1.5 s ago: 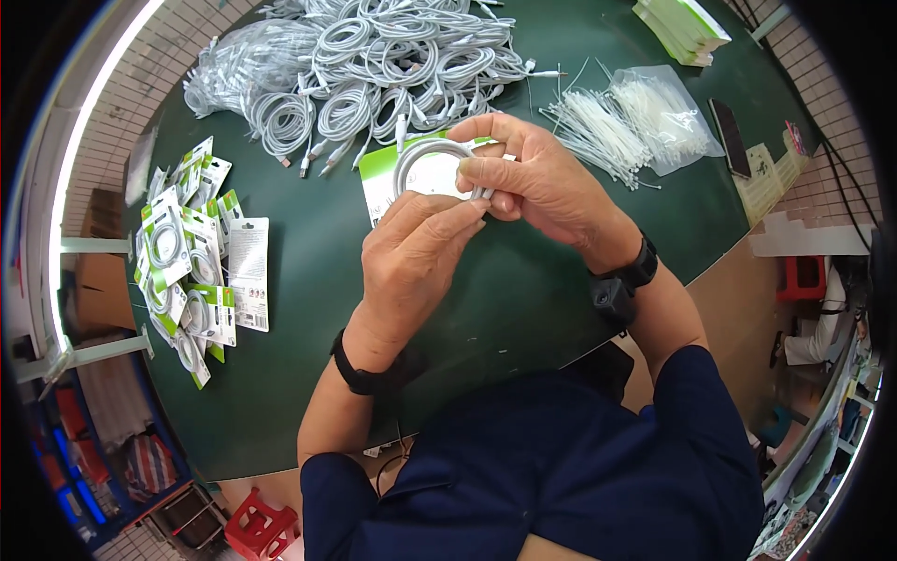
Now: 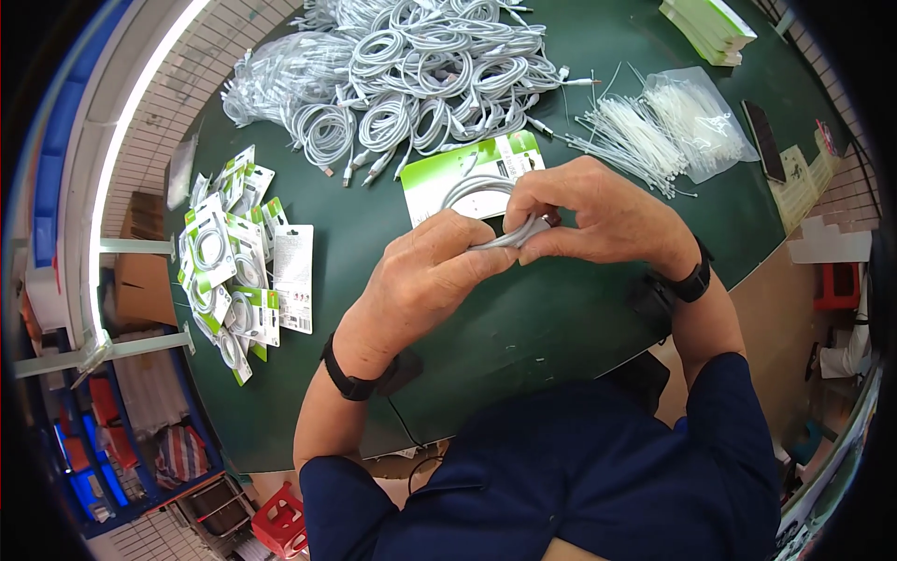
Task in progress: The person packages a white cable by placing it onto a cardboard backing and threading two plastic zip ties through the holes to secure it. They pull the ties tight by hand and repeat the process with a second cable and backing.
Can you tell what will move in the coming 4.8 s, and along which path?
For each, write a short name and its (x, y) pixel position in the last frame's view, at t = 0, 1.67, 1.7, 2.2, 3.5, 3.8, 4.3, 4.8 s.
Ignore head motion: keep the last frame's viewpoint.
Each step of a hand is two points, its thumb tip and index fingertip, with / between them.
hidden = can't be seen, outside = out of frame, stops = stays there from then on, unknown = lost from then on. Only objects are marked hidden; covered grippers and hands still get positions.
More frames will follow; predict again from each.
coiled white USB cable: (491, 210) (552, 117) (552, 119) (561, 124) (486, 253) (482, 237) (477, 218) (468, 229)
green and white backing card: (469, 175) (485, 159) (487, 160) (480, 182) (475, 300) (472, 266) (463, 243) (458, 246)
left hand: (485, 268)/(505, 253) (486, 207)/(463, 140) (486, 210)/(466, 141) (446, 187)/(437, 167) (469, 305)/(489, 292) (479, 286)/(491, 263) (480, 252)/(484, 227) (464, 235)/(461, 219)
right hand: (531, 259)/(519, 228) (572, 152)/(574, 144) (571, 151)/(572, 142) (580, 155)/(580, 141) (511, 287)/(508, 276) (513, 272)/(510, 260) (500, 258)/(496, 244) (487, 272)/(480, 256)

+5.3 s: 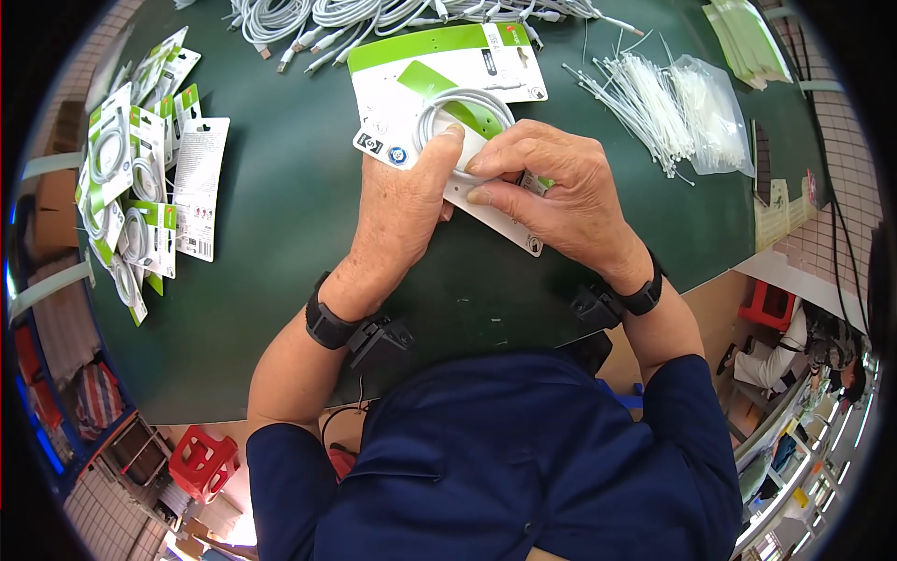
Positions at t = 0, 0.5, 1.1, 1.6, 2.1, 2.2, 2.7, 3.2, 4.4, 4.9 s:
coiled white USB cable: (465, 133) (473, 140) (489, 132) (513, 91) (440, 98) (435, 99) (447, 86) (453, 85) (509, 214) (558, 237)
green and white backing card: (451, 151) (459, 154) (478, 148) (510, 114) (449, 114) (444, 115) (461, 100) (472, 101) (494, 178) (541, 205)
white plastic zip tie: hidden hidden hidden hidden hidden hidden hidden (609, 116) (622, 51) (620, 93)
left hand: (455, 131)/(454, 121) (465, 131)/(459, 122) (470, 139)/(466, 104) (480, 99)/(473, 65) (421, 103)/(415, 74) (418, 104)/(413, 75) (442, 92)/(431, 64) (444, 87)/(426, 64) (471, 208)/(480, 162) (527, 230)/(555, 165)
right hand: (481, 198)/(479, 172) (486, 206)/(484, 177) (502, 210)/(505, 177) (559, 190)/(579, 153) (628, 118)/(629, 105) (625, 114)/(626, 102) (654, 91)/(651, 81) (639, 110)/(640, 95) (636, 80)/(615, 70) (617, 99)/(608, 82)

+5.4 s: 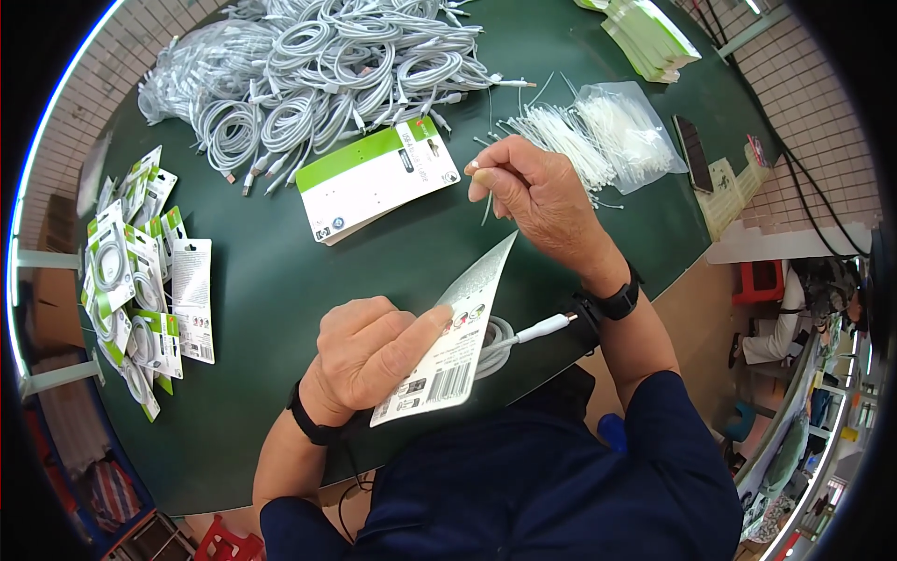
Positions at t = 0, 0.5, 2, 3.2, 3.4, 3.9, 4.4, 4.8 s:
coiled white USB cable: (493, 346) (564, 403) (566, 402) (356, 175) (351, 177) (338, 180) (369, 180) (383, 177)
green and white backing card: (451, 337) (480, 391) (476, 401) (363, 173) (356, 177) (346, 178) (373, 177) (375, 179)
white plastic zip tie: (486, 201) (471, 273) (466, 327) (380, 258) (368, 248) (372, 305) (397, 278) (393, 262)
left hand: (434, 343)/(442, 303) (440, 397)/(471, 378) (452, 383)/(472, 366) (337, 184)/(317, 158) (339, 188)/(322, 162) (330, 186)/(319, 171) (361, 193)/(347, 175) (367, 195)/(353, 175)
right hand: (480, 177)/(475, 174) (494, 242)/(486, 228) (463, 346)/(464, 332) (397, 251)/(382, 243) (384, 250)/(381, 245) (382, 308)/(370, 312) (394, 239)/(381, 237) (399, 235)/(388, 231)

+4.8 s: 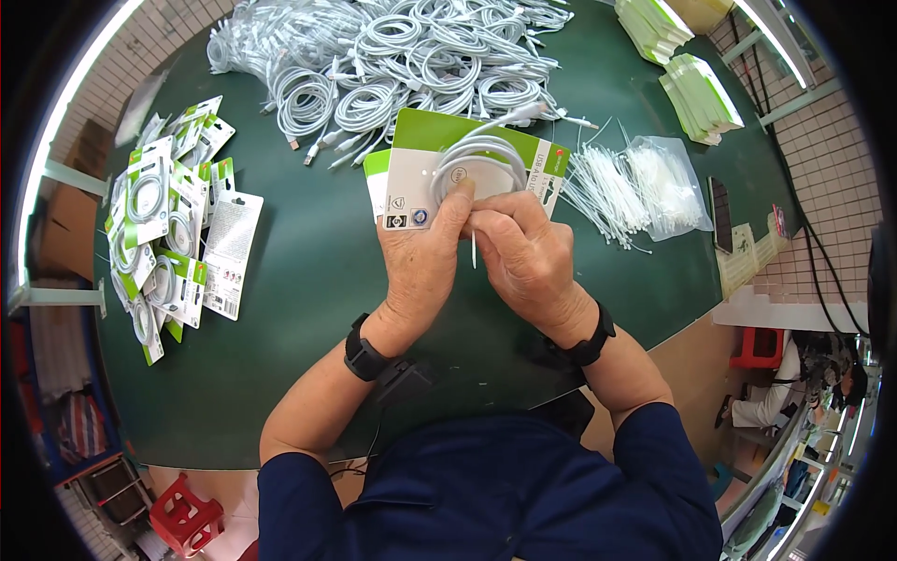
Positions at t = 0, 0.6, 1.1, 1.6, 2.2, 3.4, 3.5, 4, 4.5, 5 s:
coiled white USB cable: (479, 174) (492, 160) (494, 157) (489, 155) (501, 163) (487, 175) (487, 176) (492, 177) (549, 217) (379, 442)
green and white backing card: (474, 174) (486, 161) (488, 156) (484, 154) (495, 169) (482, 172) (482, 173) (487, 171) (517, 209) (356, 437)
white plastic zip tie: (474, 248) (502, 261) (499, 264) (502, 259) (526, 160) (492, 238) (491, 239) (494, 234) hidden hidden
left hand: (465, 186)/(452, 166) (480, 171)/(462, 144) (483, 168)/(463, 144) (480, 168)/(452, 134) (493, 181)/(481, 154) (475, 187)/(462, 159) (475, 188)/(462, 160) (481, 189)/(470, 166) (523, 244)/(529, 234) (372, 463)/(367, 427)
right hand: (478, 228)/(475, 221) (490, 229)/(501, 220) (486, 233)/(497, 224) (485, 229)/(498, 223) (513, 194)/(527, 183) (508, 231)/(501, 221) (506, 231)/(503, 221) (507, 215)/(509, 210) (557, 263)/(545, 256) (424, 429)/(402, 439)

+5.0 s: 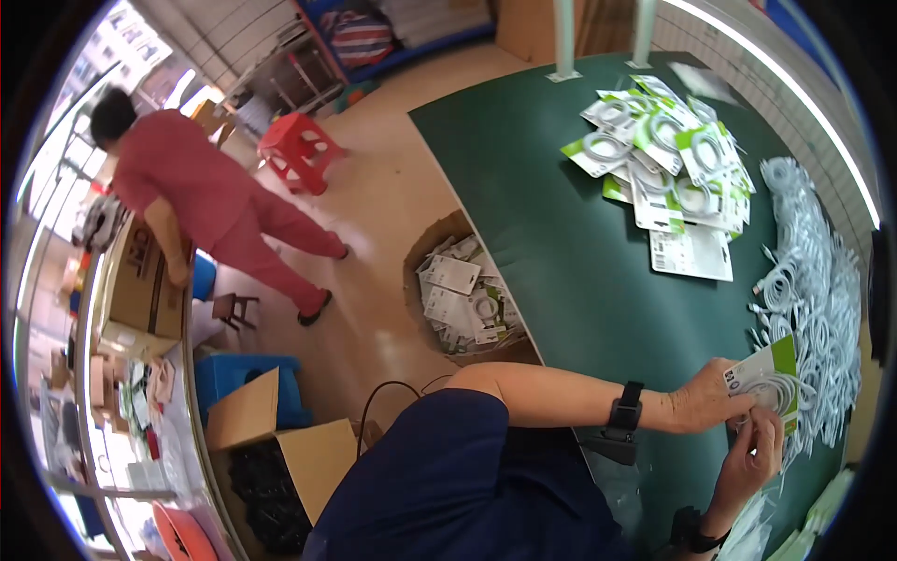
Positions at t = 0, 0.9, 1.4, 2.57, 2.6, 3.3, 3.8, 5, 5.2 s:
coiled white USB cable: (772, 398) (717, 407) (702, 471) (701, 495) (690, 498) (783, 480) (780, 477) (759, 484) (765, 487)
green and white backing card: (765, 386) (716, 402) (706, 463) (714, 482) (707, 484) (791, 473) (786, 454) (767, 440) (771, 442)
left hand: (754, 399)/(759, 389) (697, 407)/(706, 399) (691, 465)/(695, 461) (681, 486)/(685, 473) (683, 480)/(686, 467) (783, 469)/(796, 469) (780, 453)/(794, 455) (769, 441)/(779, 425) (772, 446)/(782, 430)
right hand: (752, 421)/(757, 410) (778, 394)/(781, 381) (764, 371)/(763, 358) (729, 446)/(721, 436) (727, 443)/(718, 431) (795, 471)/(790, 478) (803, 437)/(798, 443) stops

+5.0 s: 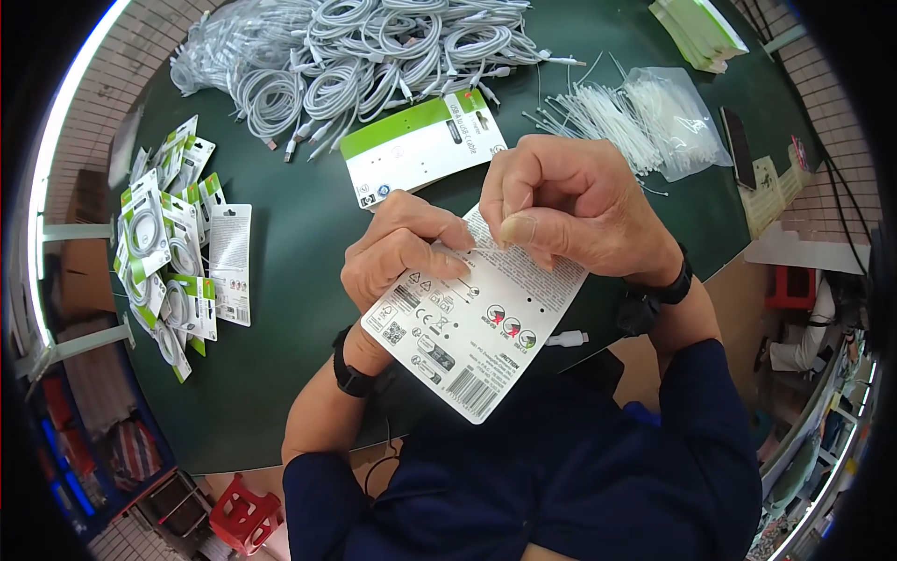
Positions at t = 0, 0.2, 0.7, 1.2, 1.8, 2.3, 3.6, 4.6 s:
coiled white USB cable: (563, 339) (576, 332) (542, 298) (431, 165) (448, 197) (455, 245) (471, 215) (466, 219)
green and white backing card: (476, 311) (482, 312) (452, 276) (441, 165) (459, 198) (480, 229) (471, 196) (488, 201)
white plastic zip tie: (484, 250) (501, 248) (458, 220) hidden hidden hidden (454, 179) (451, 184)
left hand: (488, 285)/(457, 269) (498, 287)/(467, 270) (464, 244)/(436, 233) (424, 194)/(417, 165) (390, 188)/(353, 138) (440, 242)/(438, 195) (441, 218)/(445, 202) (439, 219)/(441, 209)
right hand: (504, 228)/(525, 226) (509, 222)/(530, 217) (480, 205)/(492, 198) (500, 134)/(490, 109) (496, 152)/(482, 137) (488, 206)/(472, 177) (498, 197)/(506, 188) (582, 159)/(585, 153)

